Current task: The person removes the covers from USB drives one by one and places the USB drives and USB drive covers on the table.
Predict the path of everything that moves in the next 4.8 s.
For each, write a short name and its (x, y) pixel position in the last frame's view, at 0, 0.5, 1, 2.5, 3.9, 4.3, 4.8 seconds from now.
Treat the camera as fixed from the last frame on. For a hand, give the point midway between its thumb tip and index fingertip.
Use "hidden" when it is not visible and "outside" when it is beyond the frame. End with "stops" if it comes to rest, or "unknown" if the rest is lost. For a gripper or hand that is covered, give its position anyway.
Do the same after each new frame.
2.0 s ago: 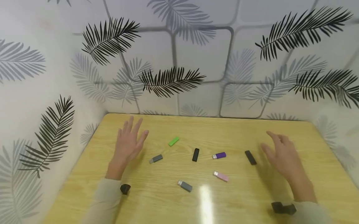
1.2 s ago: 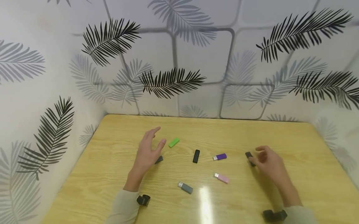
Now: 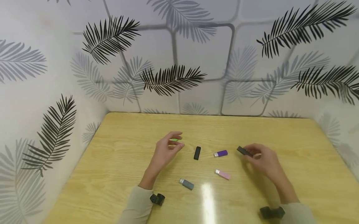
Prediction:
black USB drive: (246, 153) (238, 149) (230, 145) (213, 146) (212, 148) stops
black USB cap: (240, 149) (231, 145) (223, 141) (205, 144) (202, 147) stops
left hand: (184, 137) (191, 138) (194, 138) (206, 142) (203, 145) stops
right hand: (240, 150) (233, 146) (226, 143) (209, 144) (208, 146) stops

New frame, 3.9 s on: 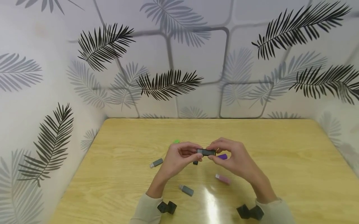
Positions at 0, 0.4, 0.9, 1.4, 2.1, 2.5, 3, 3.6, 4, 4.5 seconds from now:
black USB drive: (209, 152) (209, 153) (208, 154) (213, 151) (223, 145) (223, 144) (221, 140) (219, 135) (215, 131) (213, 130)
black USB cap: (200, 152) (199, 152) (199, 152) (192, 148) (183, 143) (183, 142) (187, 139) (190, 132) (190, 130) (193, 128)
left hand: (201, 149) (200, 150) (200, 150) (193, 147) (185, 141) (185, 141) (188, 137) (191, 131) (191, 128) (194, 127)
right hand: (206, 151) (206, 151) (206, 152) (213, 150) (221, 145) (221, 143) (220, 139) (217, 134) (215, 131) (212, 129)

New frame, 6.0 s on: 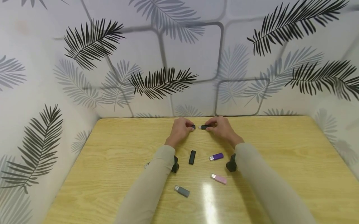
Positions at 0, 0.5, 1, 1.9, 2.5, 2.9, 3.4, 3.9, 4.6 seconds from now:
clear USB cap: (211, 158) (211, 158) (211, 158) (211, 158) (211, 158) (211, 158) (211, 158) (208, 156) (205, 154)
left hand: (194, 125) (193, 124) (191, 124) (188, 134) (189, 140) (193, 145) (199, 150) (204, 152) (206, 152)
right hand: (204, 126) (206, 125) (211, 126) (215, 138) (216, 150) (216, 154) (216, 155) (214, 153) (212, 153)

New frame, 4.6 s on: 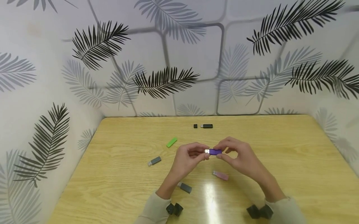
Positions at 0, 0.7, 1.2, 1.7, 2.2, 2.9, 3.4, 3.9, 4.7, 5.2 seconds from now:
purple USB drive: (215, 152) (215, 150) (215, 150) (225, 146) (226, 144) (222, 143) (220, 143) (219, 140) (214, 133) (210, 131)
clear USB cap: (206, 151) (207, 150) (206, 150) (193, 144) (191, 143) (188, 142) (189, 143) (191, 140) (192, 134) (192, 132)
left hand: (208, 149) (207, 148) (207, 148) (196, 142) (192, 140) (190, 139) (191, 140) (192, 137) (193, 132) (194, 130)
right hand: (214, 150) (213, 149) (213, 150) (221, 146) (224, 144) (221, 143) (218, 142) (217, 139) (212, 133) (209, 130)

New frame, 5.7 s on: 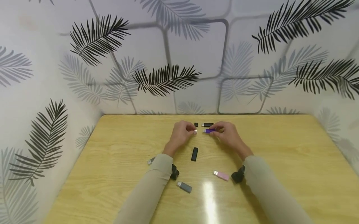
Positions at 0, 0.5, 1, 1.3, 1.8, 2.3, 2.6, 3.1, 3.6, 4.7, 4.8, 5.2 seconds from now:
pink USB drive: (223, 176) (223, 176) (223, 176) (223, 176) (223, 176) (223, 176) (223, 176) (223, 176) (223, 176) (219, 174) (220, 171) (216, 163)
clear USB cap: (215, 173) (215, 173) (215, 173) (215, 173) (215, 173) (215, 173) (215, 173) (215, 173) (215, 173) (211, 173) (212, 171) (208, 161)
left hand: (196, 129) (197, 129) (197, 129) (195, 128) (194, 129) (192, 134) (189, 136) (186, 141) (187, 147) (203, 158) (204, 159) (206, 156)
right hand: (209, 129) (208, 129) (208, 130) (209, 129) (213, 128) (217, 136) (219, 142) (222, 155) (222, 169) (219, 170) (219, 168) (217, 161)

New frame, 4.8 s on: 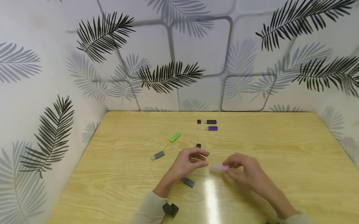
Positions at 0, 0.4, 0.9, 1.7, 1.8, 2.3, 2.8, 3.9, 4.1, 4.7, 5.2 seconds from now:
pink USB drive: (222, 167) (219, 159) (215, 148) (210, 139) (210, 140) (211, 143) (211, 144) (228, 135) (228, 135) (223, 135) (221, 138)
clear USB cap: (214, 167) (211, 157) (206, 146) (201, 139) (201, 139) (202, 142) (202, 144) (190, 137) (190, 137) (191, 139) (192, 141)
left hand: (207, 155) (209, 152) (207, 145) (202, 137) (202, 138) (203, 140) (203, 142) (191, 135) (191, 135) (192, 136) (193, 137)
right hand: (222, 164) (220, 157) (216, 148) (210, 139) (210, 139) (212, 142) (212, 144) (228, 135) (227, 135) (222, 135) (219, 136)

